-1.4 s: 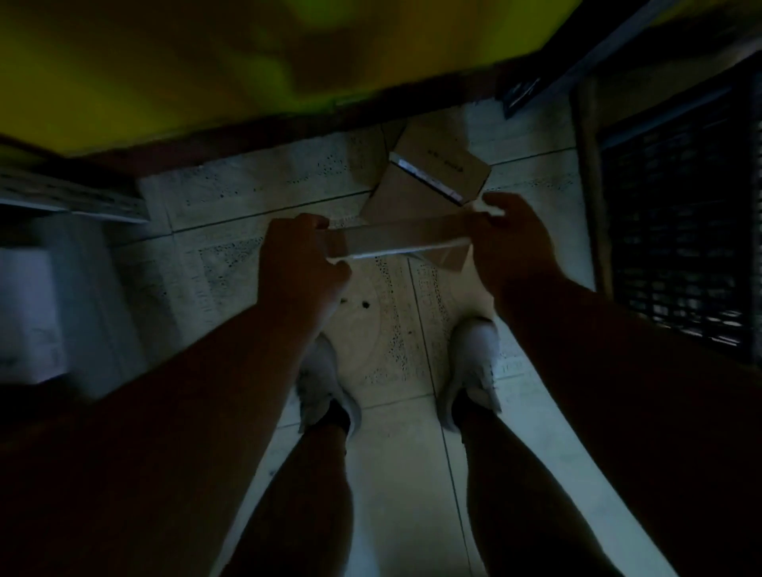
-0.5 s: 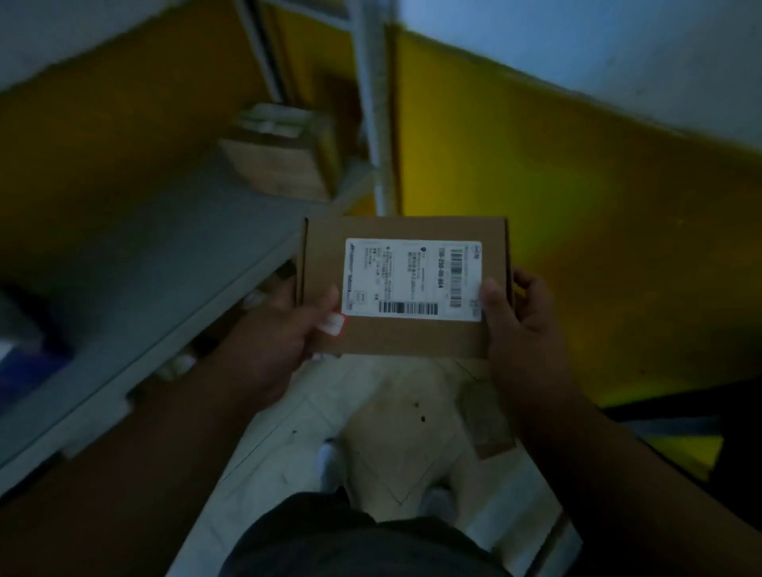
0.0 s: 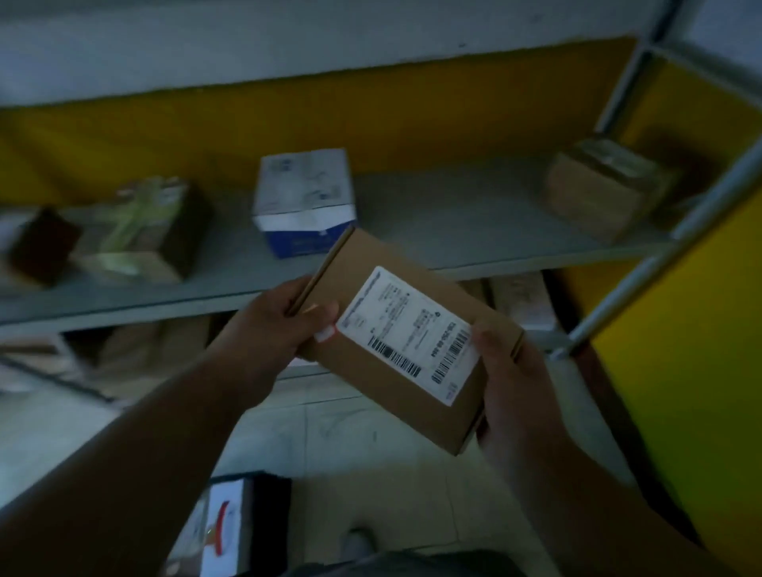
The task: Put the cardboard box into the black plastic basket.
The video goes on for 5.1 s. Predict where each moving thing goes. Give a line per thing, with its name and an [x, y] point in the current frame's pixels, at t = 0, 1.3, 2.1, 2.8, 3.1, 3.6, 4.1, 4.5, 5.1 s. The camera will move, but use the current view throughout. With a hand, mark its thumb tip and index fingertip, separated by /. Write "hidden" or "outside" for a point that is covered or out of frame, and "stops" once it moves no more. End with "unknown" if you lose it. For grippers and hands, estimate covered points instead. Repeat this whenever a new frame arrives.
flat brown cardboard box with shipping label and small sticker: [407, 338] outside outside [122, 576] [177, 544] [194, 524] [193, 537] stops
left hand: [336, 310]/[340, 286] outside outside outside outside/[136, 565] [151, 575]/[167, 547] outside outside outside
right hand: [470, 330]/[463, 328] outside outside outside [170, 567]/[178, 558] [178, 560]/[195, 552] outside/[17, 557] outside unknown

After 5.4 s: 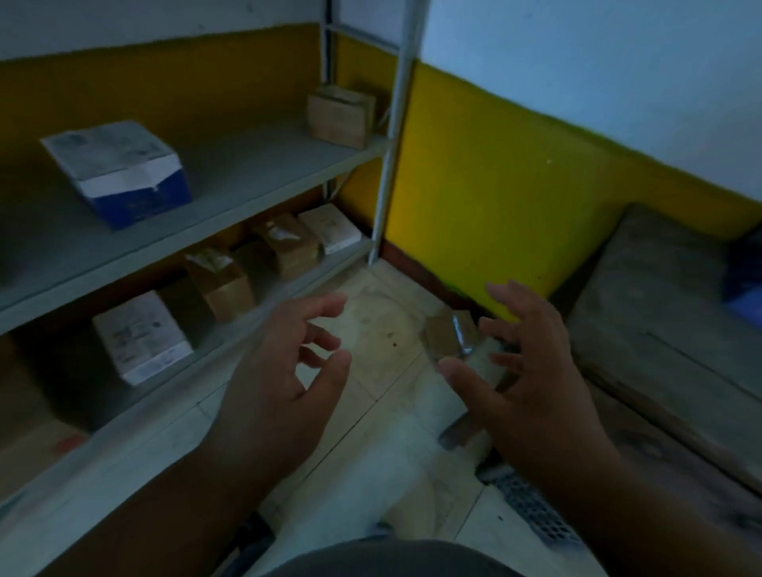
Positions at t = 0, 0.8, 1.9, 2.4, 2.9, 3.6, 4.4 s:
flat brown cardboard box with two red-edged stickers: [443, 338] [443, 338] [443, 338] [443, 336] [436, 325] [446, 193] [303, 164]
left hand: [347, 354]/[349, 304] [463, 181]/[475, 157] [473, 254]/[479, 249] [437, 318]/[438, 313] [435, 304]/[437, 297] [439, 147]/[427, 158] [252, 147]/[256, 156]
right hand: [447, 376]/[483, 285] [499, 182]/[534, 161] [471, 256]/[487, 258] [445, 332]/[456, 341] [456, 323]/[451, 330] [478, 171]/[479, 179] [333, 125]/[335, 135]

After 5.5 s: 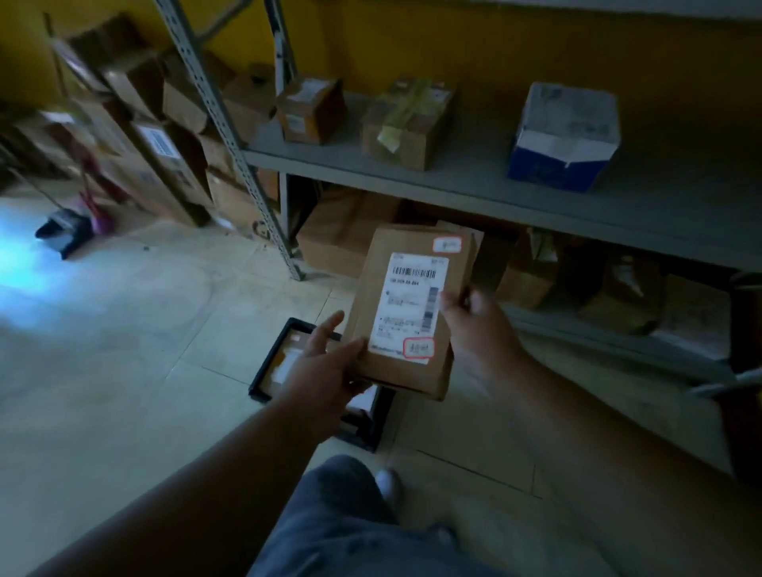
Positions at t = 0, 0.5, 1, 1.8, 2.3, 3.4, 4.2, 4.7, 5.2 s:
flat brown cardboard box with two red-edged stickers: [407, 307] [310, 320] [307, 340] [323, 359] [309, 342] stops
left hand: [363, 345]/[350, 317] [267, 331]/[273, 325] [286, 351]/[288, 345] [305, 381]/[309, 363] [299, 350]/[307, 333] [295, 321]/[345, 293] outside outside outside
right hand: [440, 290]/[433, 286] [320, 334]/[346, 323] [314, 351]/[328, 349] [317, 373]/[334, 374] [308, 336]/[322, 326] [314, 336]/[374, 335] outside outside outside

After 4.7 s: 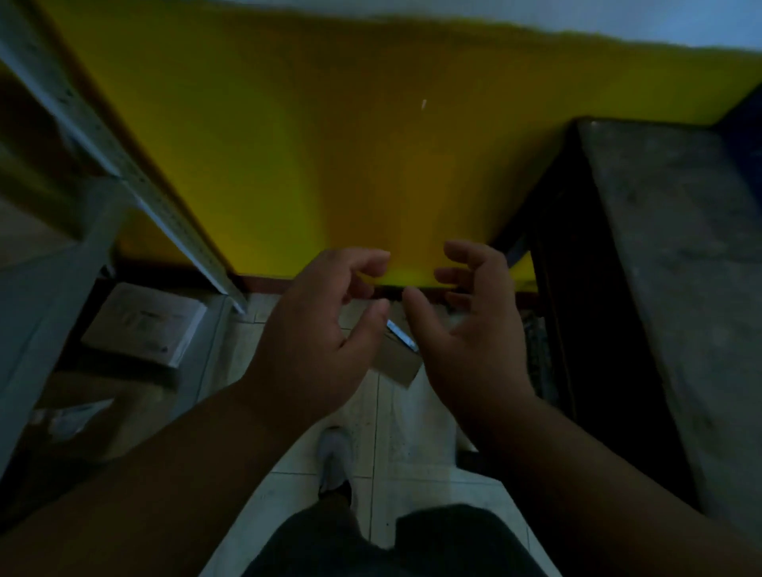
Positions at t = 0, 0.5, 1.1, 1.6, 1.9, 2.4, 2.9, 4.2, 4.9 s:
thin brown cardboard box with shipping label: [398, 359] [398, 359] [393, 357] [388, 343] [367, 299] [265, 345] hidden outside outside
left hand: [383, 298]/[382, 255] [365, 310]/[367, 303] [374, 350]/[366, 341] [372, 344]/[366, 323] [350, 294]/[342, 275] [183, 314]/[134, 281] unknown
right hand: [407, 293]/[444, 246] [385, 322]/[401, 306] [400, 372]/[413, 363] [392, 351]/[408, 350] [382, 310]/[402, 301] [309, 329]/[332, 290] unknown

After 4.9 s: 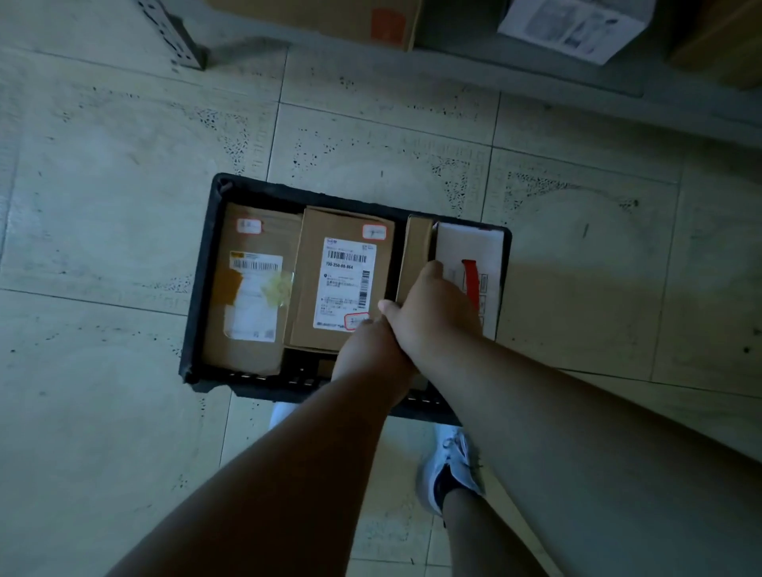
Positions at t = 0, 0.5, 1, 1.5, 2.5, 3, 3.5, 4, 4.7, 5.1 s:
thin brown cardboard box with shipping label: [413, 268] [401, 280] stops
right hand: [386, 297]/[422, 277] [418, 308]/[413, 281] [514, 412]/[521, 297] unknown

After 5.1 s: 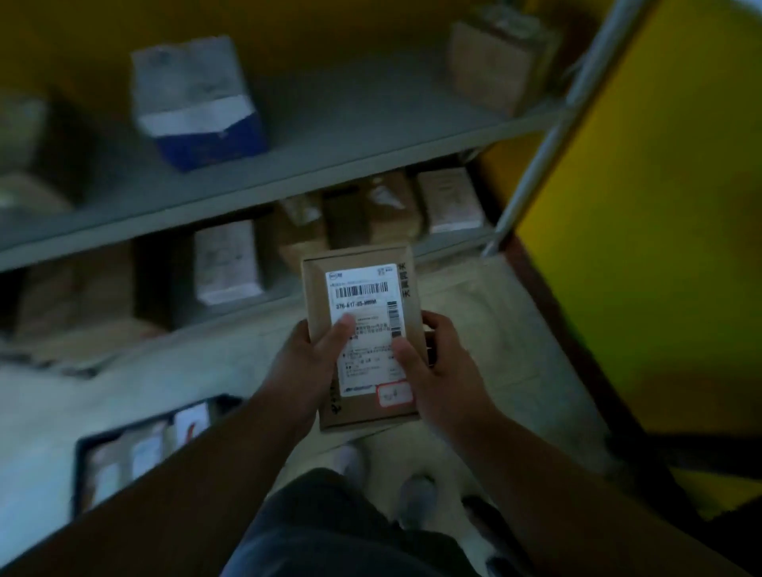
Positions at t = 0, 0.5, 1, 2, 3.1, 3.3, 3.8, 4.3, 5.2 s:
thicker brown cardboard box with black print and label: [364, 337] outside outside [114, 508] [126, 506] [124, 513] [137, 517] [142, 521] [115, 501]
left hand: [350, 322]/[356, 317] outside outside [83, 523]/[85, 519] [97, 531]/[93, 512] [99, 538]/[90, 518] [110, 541]/[98, 518] [112, 529]/[108, 508] [81, 519]/[92, 520]
right hand: [390, 340]/[405, 317] outside/[54, 556] outside [156, 508]/[149, 516] [127, 528]/[127, 485] [131, 532]/[127, 490] [144, 533]/[140, 492] [159, 535]/[150, 498] [102, 520]/[132, 484]

